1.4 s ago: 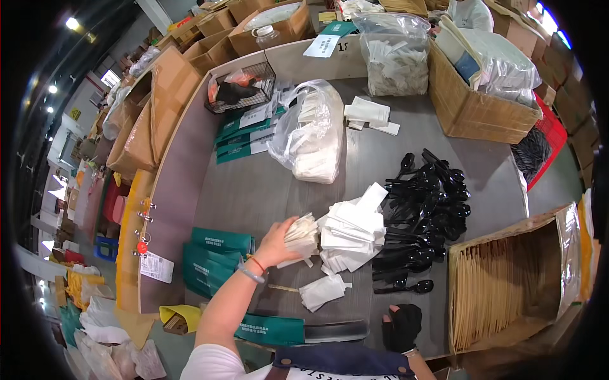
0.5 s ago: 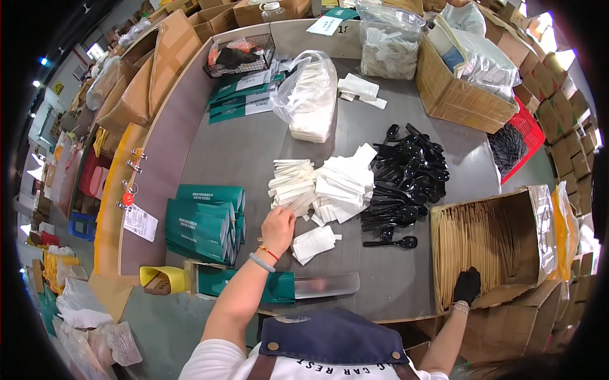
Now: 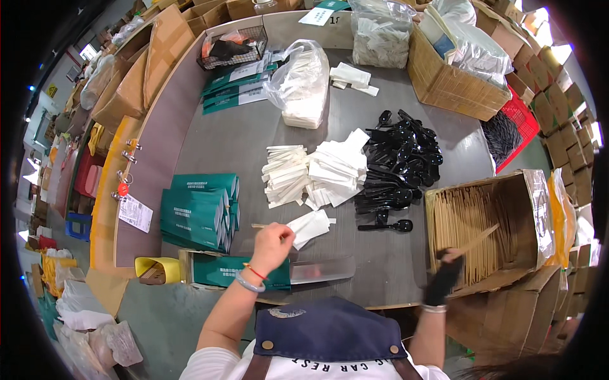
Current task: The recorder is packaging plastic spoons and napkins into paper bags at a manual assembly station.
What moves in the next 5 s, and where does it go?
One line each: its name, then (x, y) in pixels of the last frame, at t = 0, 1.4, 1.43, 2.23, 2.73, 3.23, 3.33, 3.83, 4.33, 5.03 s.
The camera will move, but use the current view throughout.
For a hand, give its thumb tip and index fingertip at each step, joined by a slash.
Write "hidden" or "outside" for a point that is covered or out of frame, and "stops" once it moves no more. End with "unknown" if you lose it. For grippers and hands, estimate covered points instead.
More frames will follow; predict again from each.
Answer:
metal loading chute: (322, 271) (322, 271) (322, 271) (323, 253) (319, 270) stops
green paper bag: (238, 272) (241, 274) (243, 274) (220, 236) (188, 207) stops
pair of wooden chopsticks: (473, 242) (316, 278) (315, 278) hidden hidden hidden hidden hidden hidden hidden
pair of wooden chopsticks: hidden hidden hidden hidden hidden hidden hidden hidden (384, 168) (375, 215)
folded white napkin: (308, 227) (308, 269) (307, 267) hidden hidden hidden hidden hidden hidden hidden
folded white napkin: hidden (304, 228) (304, 228) (304, 228) (304, 228) (304, 228) (304, 228) (304, 228) (304, 228) (315, 234)
bunch of black plastic spoons: (388, 194) (388, 194) (388, 194) (388, 194) (388, 194) (388, 194) (388, 194) (388, 194) (385, 196) (378, 223)
black plastic spoon: (390, 226) (319, 269) (316, 270) hidden hidden hidden hidden hidden hidden hidden
left hand: (291, 234)/(288, 233) (289, 291)/(287, 262) (292, 291)/(291, 262) (255, 254)/(269, 243) (294, 275)/(267, 244) (290, 214)/(285, 203) (289, 203)/(286, 197) (275, 205)/(274, 201) (273, 221)/(267, 221) (304, 248)/(304, 236)
right hand: (448, 253)/(443, 253) (340, 280)/(337, 269) (334, 280)/(331, 271) (348, 273)/(356, 247) (348, 286)/(352, 260) (371, 256)/(376, 240) (425, 246)/(434, 237) (468, 252)/(468, 256) (408, 191)/(407, 183) (394, 232)/(394, 225)

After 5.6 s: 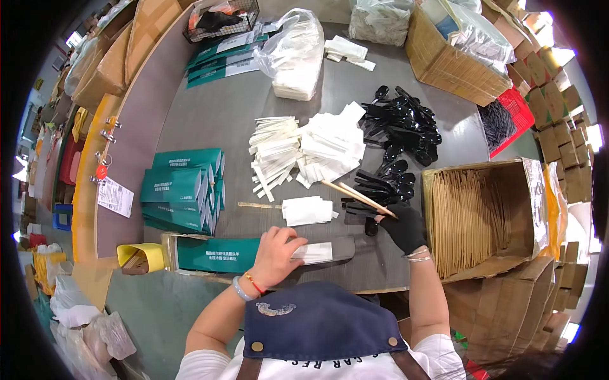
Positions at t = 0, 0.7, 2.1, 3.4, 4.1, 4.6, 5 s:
metal loading chute: (335, 250) (335, 250) (335, 250) (292, 258) (319, 254) stops
green paper bag: (226, 255) (216, 255) (242, 256) (182, 148) stops
pair of wooden chopsticks: (359, 198) (312, 261) (320, 260) hidden hidden hidden hidden
pair of wooden chopsticks: hidden hidden hidden hidden hidden (449, 208) (351, 204)
folded white napkin: (314, 253) (299, 251) hidden hidden hidden hidden hidden
folded white napkin: (308, 210) (308, 210) (308, 210) (308, 210) (308, 210) (307, 210) (316, 254)
black plastic spoon: (366, 213) (315, 251) (318, 248) hidden hidden hidden hidden
left hand: (299, 263)/(303, 247) (279, 275)/(278, 243) (298, 272)/(306, 241) (284, 254)/(258, 223) (286, 218)/(281, 216) (295, 225)/(293, 214) (301, 268)/(302, 254)
right hand: (377, 220)/(382, 215) (340, 263)/(332, 247) (319, 265)/(326, 254) (303, 274)/(307, 245) (458, 239)/(462, 239) (440, 233)/(440, 231) (376, 219)/(378, 213)

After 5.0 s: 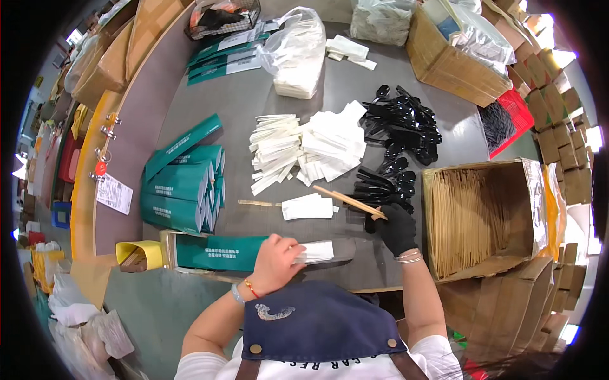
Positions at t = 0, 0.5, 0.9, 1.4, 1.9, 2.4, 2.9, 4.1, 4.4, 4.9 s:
metal loading chute: (337, 250) (337, 250) (337, 250) (301, 256) (314, 235) (309, 237) (318, 244) (319, 255) stops
stack of filled green paper bags: (183, 190) (183, 190) (183, 190) (183, 190) (182, 187) (207, 78) (211, 85) stops
green paper bag: (226, 253) (226, 253) (236, 253) (238, 258) (174, 196) hidden hidden hidden hidden hidden
pair of wooden chopsticks: (350, 202) (308, 247) hidden hidden hidden hidden hidden hidden hidden hidden
pair of wooden chopsticks: hidden hidden hidden hidden hidden hidden hidden hidden (481, 198) (368, 197)
folded white napkin: (307, 207) (307, 207) (307, 207) (307, 207) (307, 207) (307, 207) (307, 207) (307, 207) (309, 207) (322, 246)
white wrapped toothpick: hidden hidden hidden hidden hidden hidden (266, 186) (287, 202) hidden hidden
left hand: (300, 266)/(301, 252) (281, 276)/(285, 254) (293, 271)/(295, 240) (286, 268)/(299, 255) (209, 229)/(179, 186) (242, 113)/(221, 89) (283, 255)/(258, 226) (277, 212)/(273, 208) (294, 216)/(294, 203) (301, 251)/(300, 241)
right hand: (375, 217)/(378, 211) (338, 258)/(334, 242) (318, 265)/(311, 250) (314, 270)/(319, 240) (345, 257)/(360, 231) (340, 263)/(355, 235) (346, 266)/(356, 239) (456, 240)/(460, 238) (469, 241)/(470, 240) (389, 221)/(390, 219)

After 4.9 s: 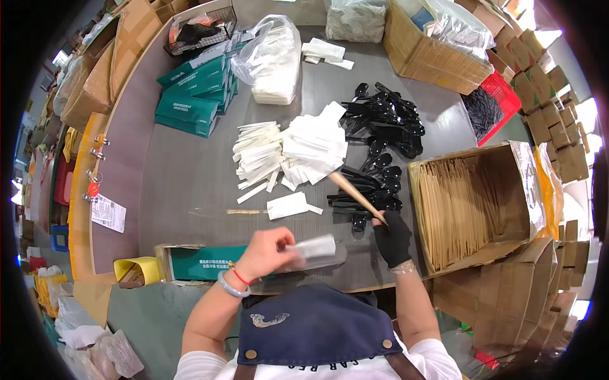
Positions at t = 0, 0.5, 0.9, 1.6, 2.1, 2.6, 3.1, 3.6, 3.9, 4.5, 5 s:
metal loading chute: (324, 258) (324, 258) (324, 258) (305, 258) (300, 255) (292, 262) (285, 261) (268, 264) (298, 251) stops
green paper bag: (215, 263) (215, 263) (214, 262) (234, 264) (173, 201) stops
pair of wooden chopsticks: (357, 196) (288, 262) (310, 263) hidden hidden hidden hidden hidden hidden hidden hidden
pair of wooden chopsticks: hidden hidden hidden hidden hidden hidden hidden hidden hidden (482, 212) (344, 196)
folded white napkin: (312, 249) (305, 261) (295, 259) hidden hidden hidden hidden hidden hidden hidden hidden
white wrapped toothpick: (252, 193) (252, 193) (252, 193) (252, 193) (252, 193) (252, 193) (252, 193) (252, 193) (257, 192) (259, 212) hidden
left hand: (293, 255)/(291, 245) (288, 279)/(291, 265) (273, 280)/(270, 250) (285, 271)/(301, 255) (273, 262)/(249, 234) (280, 263)/(248, 232) (280, 263)/(248, 231) (266, 224)/(252, 200) (251, 205)/(247, 203) (263, 213)/(258, 211) (279, 210)/(271, 195)
right hand: (380, 218)/(381, 216) (328, 257)/(327, 249) (342, 266)/(334, 251) (317, 273)/(319, 242) (336, 271)/(342, 243) (336, 274)/(339, 246) (336, 274)/(340, 245) (320, 256)/(321, 233) (453, 227)/(459, 227) (451, 228)/(448, 230) (370, 209)/(372, 200)

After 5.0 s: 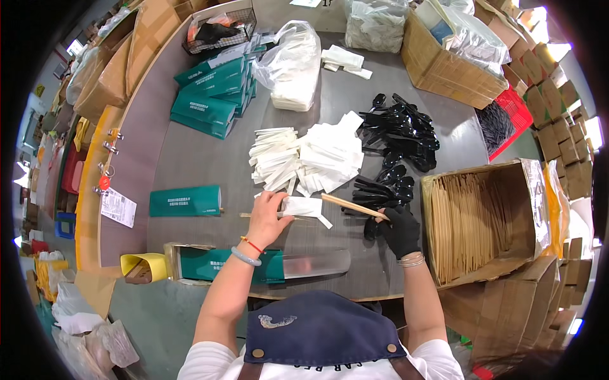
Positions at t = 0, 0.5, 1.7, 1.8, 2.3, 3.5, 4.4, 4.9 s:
metal loading chute: (317, 263) (317, 263) (317, 263) (317, 263) (321, 247) (322, 264) stops
green paper bag: (226, 265) (226, 265) (233, 266) (239, 266) (214, 225) (180, 211) stops
pair of wooden chopsticks: (355, 206) (361, 213) (320, 267) (319, 268) hidden hidden hidden hidden
folded white napkin: (302, 206) (321, 255) hidden hidden hidden hidden hidden hidden
folded white napkin: hidden hidden hidden hidden hidden (326, 193) (321, 215) (322, 259)
black plastic spoon: hidden (367, 219) (312, 258) (316, 255) hidden hidden hidden hidden
left hand: (290, 217)/(283, 201) (308, 264)/(302, 251) (300, 281)/(302, 249) (304, 276)/(309, 247) (259, 251)/(268, 236) (318, 226)/(323, 204) (305, 225)/(304, 216) (308, 266)/(307, 257)
right hand: (380, 220)/(382, 211) (392, 225)/(391, 216) (331, 271)/(328, 262) (317, 274)/(321, 262) (354, 268)/(366, 241) (435, 240)/(445, 231) (472, 245)/(473, 247) (383, 218)/(386, 211)

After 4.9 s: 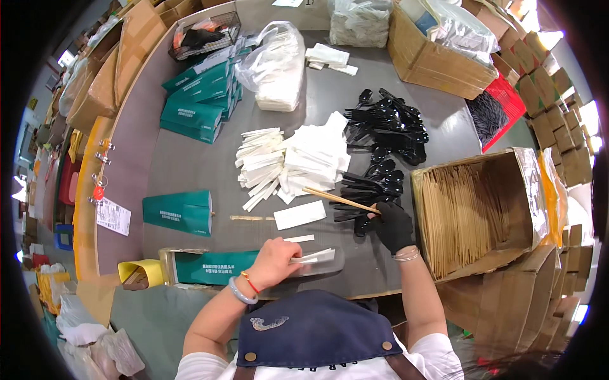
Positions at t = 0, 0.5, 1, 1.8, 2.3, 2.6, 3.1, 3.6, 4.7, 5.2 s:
metal loading chute: (322, 261) (322, 261) (322, 261) (322, 261) (321, 250) (310, 263) (298, 266) (309, 263) stops
green paper bag: (222, 267) (222, 267) (222, 267) (233, 270) (203, 222) (173, 209) stops
pair of wooden chopsticks: (341, 200) (329, 224) (288, 261) hidden hidden hidden hidden hidden hidden hidden
pair of wooden chopsticks: hidden hidden hidden hidden hidden hidden hidden hidden (334, 211) (350, 207)
left hand: (301, 266)/(299, 256) (291, 285)/(298, 272) (286, 285)/(293, 272) (300, 282)/(303, 253) (243, 248)/(249, 233) (279, 268)/(249, 238) (262, 234)/(250, 213) (243, 209)/(242, 207) (288, 225)/(287, 213) (297, 230)/(290, 226)
right hand: (373, 214)/(376, 207) (367, 224)/(368, 218) (327, 261)/(327, 253) (310, 278)/(312, 265) (341, 272)/(351, 244) (333, 278)/(340, 250) (322, 260)/(326, 235) (438, 232)/(444, 230) (339, 220)/(344, 217) (364, 224)/(365, 218)

